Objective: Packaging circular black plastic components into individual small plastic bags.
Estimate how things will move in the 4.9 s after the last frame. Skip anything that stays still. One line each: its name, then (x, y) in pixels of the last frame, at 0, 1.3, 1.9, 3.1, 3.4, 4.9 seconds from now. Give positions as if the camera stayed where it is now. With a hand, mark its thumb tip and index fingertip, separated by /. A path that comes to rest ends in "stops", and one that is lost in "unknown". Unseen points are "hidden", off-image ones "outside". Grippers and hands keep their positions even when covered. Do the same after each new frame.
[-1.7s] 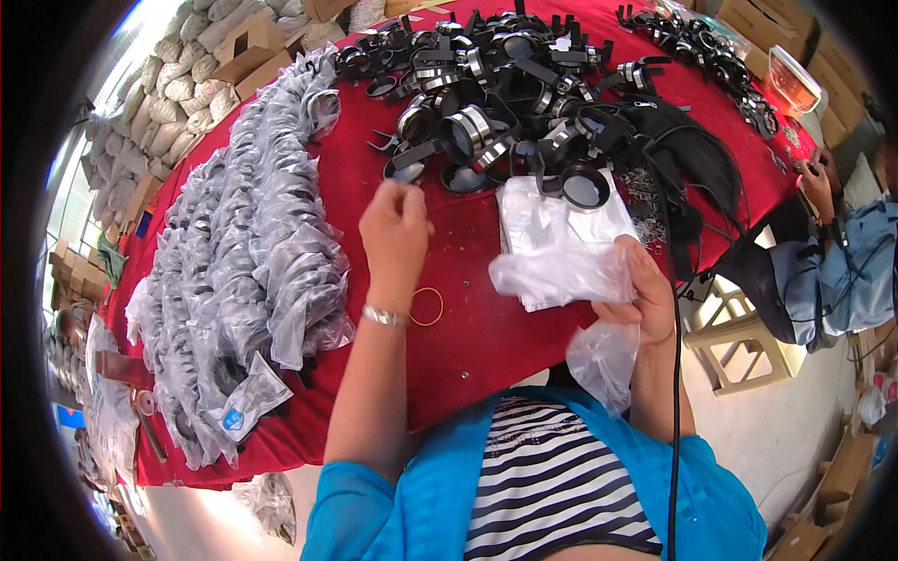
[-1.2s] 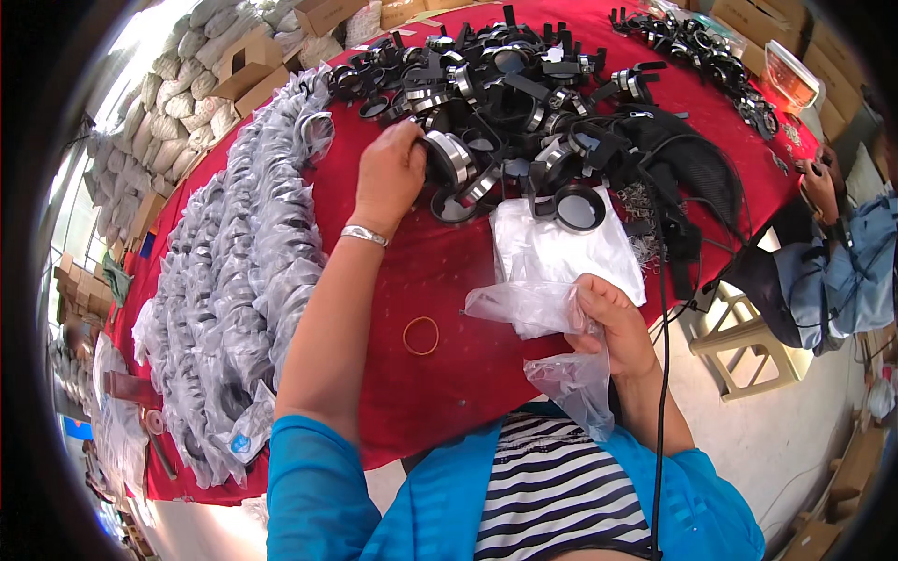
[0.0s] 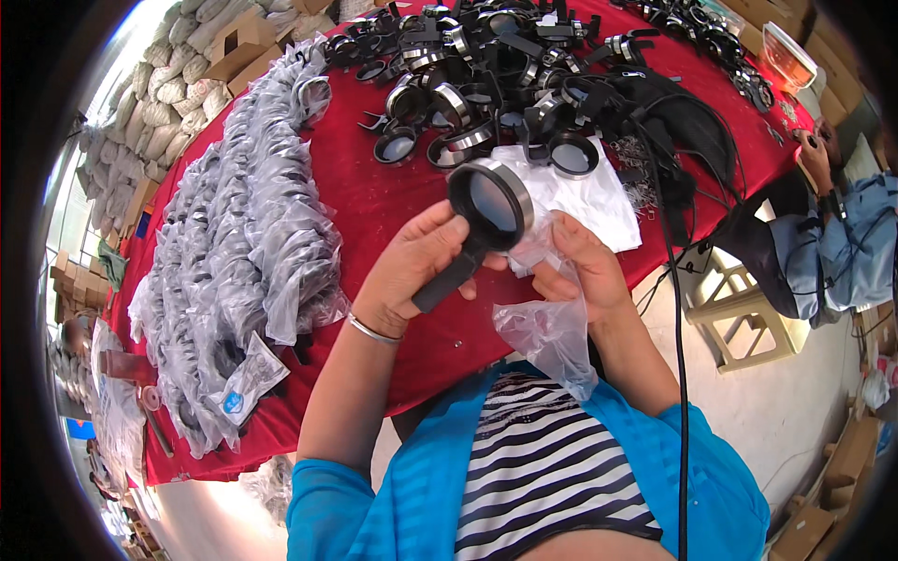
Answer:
black round component with silver ring: (488, 206) (518, 215) (544, 222) (320, 96) stops
small clear plastic bag: (540, 245) (500, 233) (525, 213) (316, 95) stops
small clear plastic bag: (550, 341) (558, 314) (551, 299) (587, 279) (580, 277) (521, 263)
left hand: (458, 219)/(488, 205) (479, 228)/(483, 214) (502, 235)/(487, 205) (311, 110)/(312, 114) (316, 101)/(305, 104) (540, 248)/(515, 235)
right hand: (561, 224)/(545, 234) (536, 229)/(536, 205) (550, 229)/(557, 213) (613, 224)/(613, 232) (615, 212)/(607, 219) (555, 219)/(544, 227)

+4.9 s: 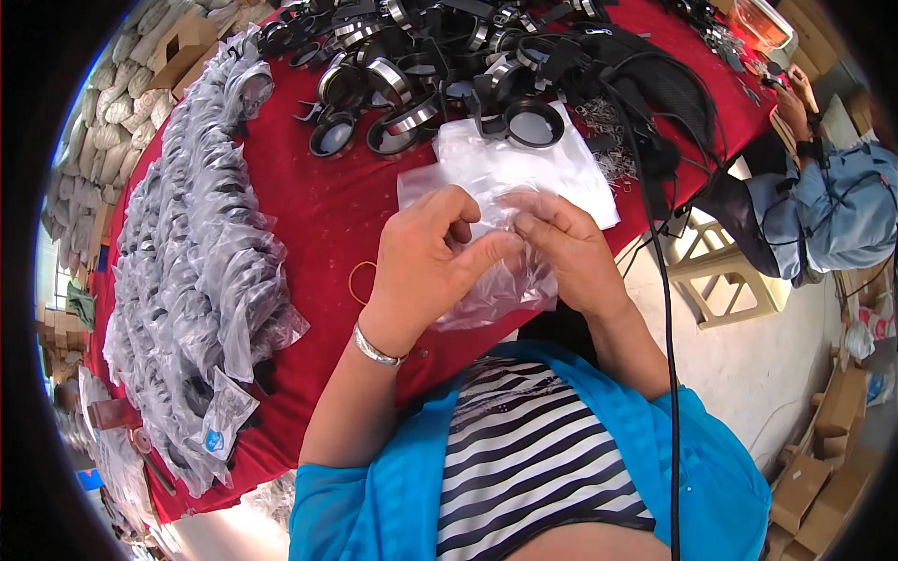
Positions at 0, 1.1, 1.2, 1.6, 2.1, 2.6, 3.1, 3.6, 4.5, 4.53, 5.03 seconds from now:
black round component with silver ring: (333, 136) (332, 131) (337, 136) (361, 192) (358, 204) (368, 235) (480, 232) (487, 228) (520, 244) (518, 242) (484, 197)
small clear plastic bag: (484, 259) (533, 226) (520, 231) (526, 235) (548, 245) (530, 267) (541, 275) (486, 255) (517, 271) (513, 261) (482, 219)
left hand: (504, 240)/(475, 228) (347, 156)/(342, 154) (342, 160)/(338, 157) (345, 154)/(352, 146) (342, 222)/(329, 193) (343, 259)/(337, 234) (450, 252)/(468, 236) (443, 241)/(439, 211) (463, 243)/(488, 197) (460, 238)/(480, 199) (443, 213)/(458, 212)
right hand: (520, 205)/(507, 215) (607, 220)/(577, 191) (599, 221)/(571, 204) (588, 227)/(566, 216) (590, 236)/(573, 209) (542, 254)/(518, 243) (560, 227)/(540, 224) (477, 310)/(474, 302) (506, 288)/(488, 286) (505, 292)/(490, 281) (483, 294)/(476, 292)

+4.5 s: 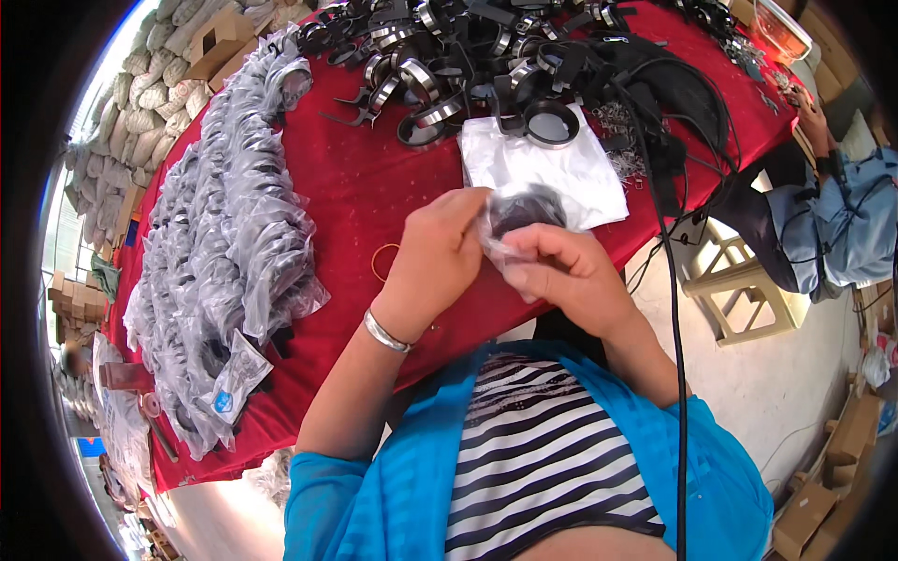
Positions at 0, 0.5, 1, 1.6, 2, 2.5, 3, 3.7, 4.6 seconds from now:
black round component with silver ring: (525, 216) (495, 175) (510, 193) (542, 220) (516, 217) (346, 77) (299, 86) (290, 87) (290, 87)
small clear plastic bag: (516, 227) (491, 189) (491, 220) (511, 250) (513, 219) (352, 83) (296, 83) (286, 88) (286, 88)
left hand: (477, 220)/(496, 184) (463, 193)/(477, 195) (479, 212)/(478, 178) (436, 238)/(445, 241) (502, 232)/(496, 189) (339, 107)/(340, 112) (284, 106)/(282, 107) (389, 108)/(375, 102) (433, 180)/(440, 177)
right hand: (513, 265)/(500, 256) (494, 269)/(488, 268) (516, 300)/(509, 282) (556, 208)/(563, 201) (535, 223)/(546, 198) (551, 213)/(553, 186) (570, 215)/(568, 209) (560, 216)/(558, 205) (528, 213)/(534, 195)

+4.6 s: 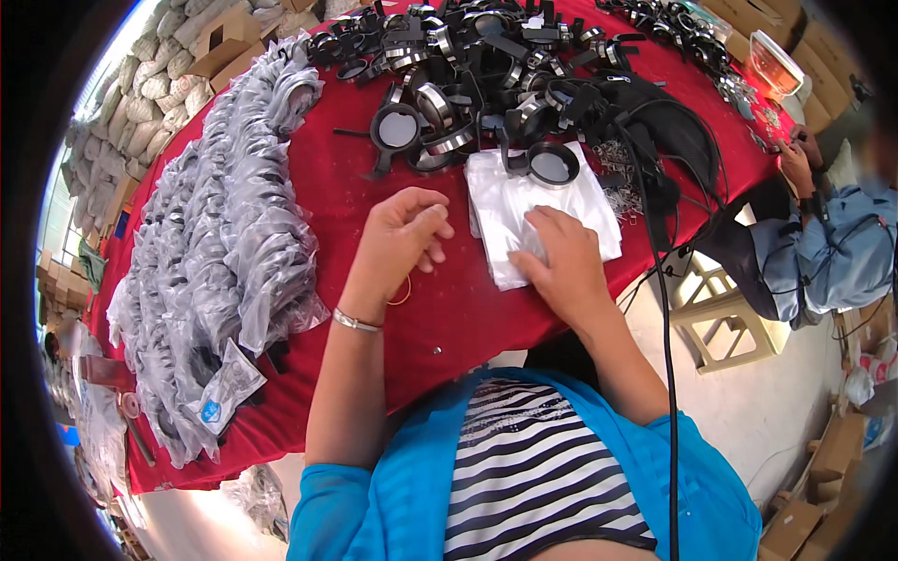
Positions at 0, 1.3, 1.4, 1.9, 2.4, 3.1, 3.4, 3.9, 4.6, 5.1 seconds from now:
black round component with silver ring: (397, 128) (397, 128) (397, 128) (397, 128) (397, 128) (385, 127) (369, 142) (421, 202) (484, 237) (493, 206)
small clear plastic bag: (530, 231) (469, 236) (480, 243) (490, 251) (478, 231) (508, 216) (504, 215) (498, 224) (493, 241) (470, 238)
left hand: (439, 207)/(445, 205) (441, 222)/(452, 224) (421, 218)/(432, 215) (424, 216)/(415, 216) (457, 235)/(440, 251) (374, 168)/(376, 156) (354, 177)/(354, 155) (389, 227)/(393, 192) (464, 267)/(464, 231) (463, 263)/(457, 224)
right hand: (527, 245)/(534, 228) (510, 263)/(510, 239) (552, 219)/(556, 190) (524, 232)/(536, 250) (541, 214)/(535, 228) (560, 251)/(560, 227) (553, 252)/(553, 223) (553, 230)/(550, 222) (527, 237)/(522, 237) (553, 214)/(561, 183)

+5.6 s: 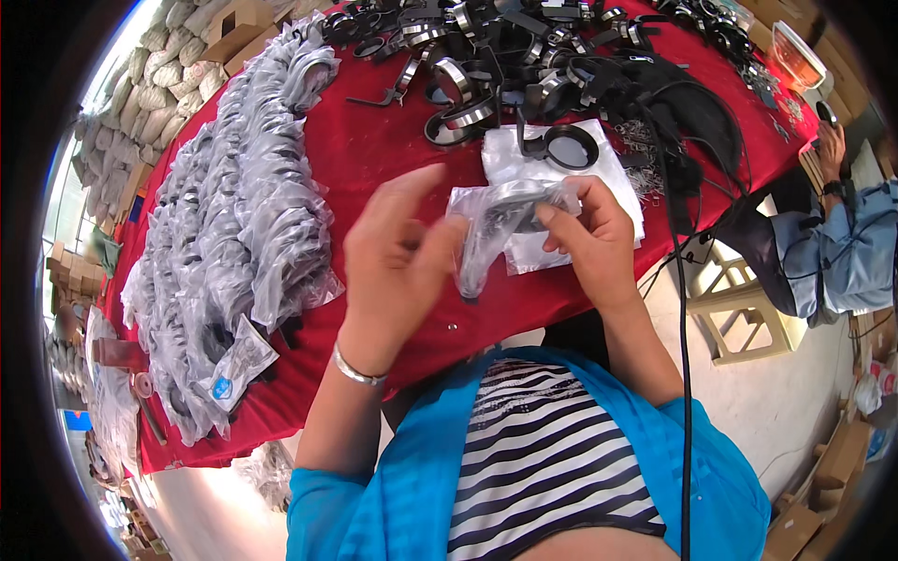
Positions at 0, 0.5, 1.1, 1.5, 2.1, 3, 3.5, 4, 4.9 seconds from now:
black round component with silver ring: (528, 209) (448, 121) (320, 82) stops
black round component with silver ring: (408, 73) (408, 73) (408, 73) (408, 73) (402, 127) (440, 166) stops
small clear plastic bag: (505, 222) (451, 124) (314, 78) stops
small clear plastic bag: hidden hidden hidden hidden (550, 195) (534, 187) (483, 233) (497, 303) (504, 299)
left hand: (449, 220)/(438, 174) (420, 147)/(414, 141) (308, 102)/(304, 108) (355, 60)/(347, 66) (392, 133)/(404, 129) (451, 203)/(452, 191) (428, 198)/(454, 181) (522, 274)/(504, 254) (511, 256)/(492, 251)
right hand: (541, 211)/(553, 198) (528, 218)/(547, 163) (571, 223)/(568, 218) (571, 217)/(569, 213) (550, 226)/(561, 186) (566, 201)/(574, 195) (560, 202)/(549, 185) (510, 234)/(499, 236) (511, 247)/(504, 241)

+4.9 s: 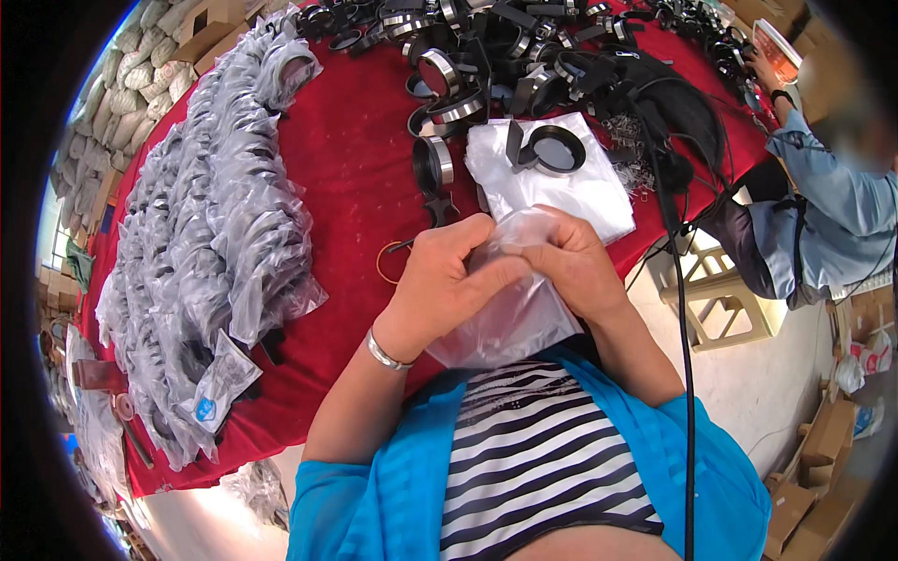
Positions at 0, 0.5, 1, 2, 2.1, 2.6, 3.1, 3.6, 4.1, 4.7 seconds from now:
black round component with silver ring: (432, 164) (432, 164) (424, 154) (446, 165) (508, 201) (506, 204) (494, 194) (526, 225) (515, 252) (530, 232)
small clear plastic bag: (505, 302) (526, 247) (539, 224) (539, 224) (538, 243) (502, 215) (488, 217) (492, 257) (472, 276) (489, 262)
left hand: (512, 257)/(491, 252) (485, 249)/(484, 246) (459, 224)/(445, 168) (398, 224)/(416, 205) (447, 239)/(467, 217) (472, 242)/(452, 218) (459, 241)/(449, 214) (484, 254)/(473, 231) (494, 259)/(477, 231) (464, 249)/(451, 249)
right hand: (511, 247)/(503, 242) (572, 201)/(563, 196) (594, 201)/(577, 187) (579, 203)/(563, 206) (574, 200)/(559, 203) (519, 276)/(520, 270) (493, 321)/(491, 318) (540, 237)/(531, 201) (534, 251)/(521, 224) (545, 230)/(541, 207)

